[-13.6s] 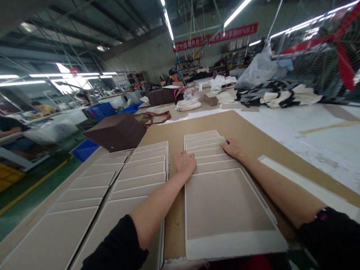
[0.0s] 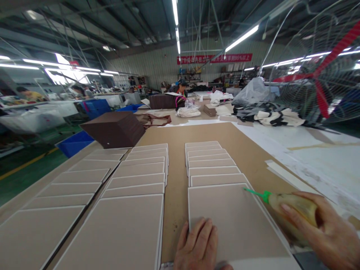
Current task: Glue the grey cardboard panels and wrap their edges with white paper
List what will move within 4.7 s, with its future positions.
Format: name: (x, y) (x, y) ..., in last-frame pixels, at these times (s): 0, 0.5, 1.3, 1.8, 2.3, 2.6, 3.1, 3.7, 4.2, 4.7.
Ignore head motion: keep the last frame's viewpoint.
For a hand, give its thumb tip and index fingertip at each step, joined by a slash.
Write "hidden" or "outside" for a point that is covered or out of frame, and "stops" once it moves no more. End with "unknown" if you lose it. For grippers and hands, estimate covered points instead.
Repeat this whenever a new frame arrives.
glue bottle with green nozzle: (292, 209) (287, 200) (283, 199) (280, 200) (278, 200) (263, 201) (234, 203) (244, 195) (240, 195) (221, 194)
left hand: (228, 266)/(216, 230) (225, 268)/(216, 230) (227, 269)/(217, 231) (228, 269)/(218, 231) (229, 267)/(217, 231) (231, 267)/(217, 231) (231, 267)/(218, 232) (232, 264)/(218, 232) (207, 230)/(205, 214) (208, 229)/(204, 212)
right hand: (283, 205)/(291, 198) (279, 197)/(289, 194) (276, 200)/(279, 190) unknown

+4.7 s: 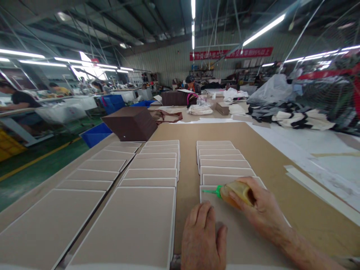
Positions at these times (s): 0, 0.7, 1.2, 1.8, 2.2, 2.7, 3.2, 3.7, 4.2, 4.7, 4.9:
glue bottle with green nozzle: (236, 194) (302, 191) (280, 187) (239, 180) (252, 173) (246, 179) (291, 171) (286, 176) (271, 179) (239, 172) (230, 171)
right hand: (233, 190)/(234, 185) (297, 184)/(305, 185) (276, 182)/(281, 181) (233, 178)/(237, 176) (247, 167)/(251, 167) (241, 175)/(244, 174) (286, 165)/(291, 166) (282, 171)/(289, 171) (266, 177)/(274, 174) (235, 170)/(239, 167) (225, 169)/(228, 166)

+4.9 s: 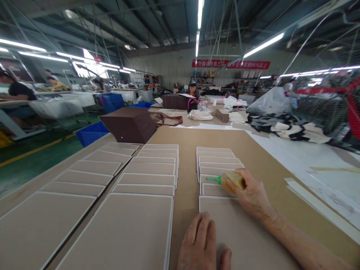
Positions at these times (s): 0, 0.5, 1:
glue bottle with green nozzle: (232, 181) (258, 172) (261, 181)
right hand: (228, 180)/(230, 177) (254, 166)/(257, 167) (257, 176)/(260, 177)

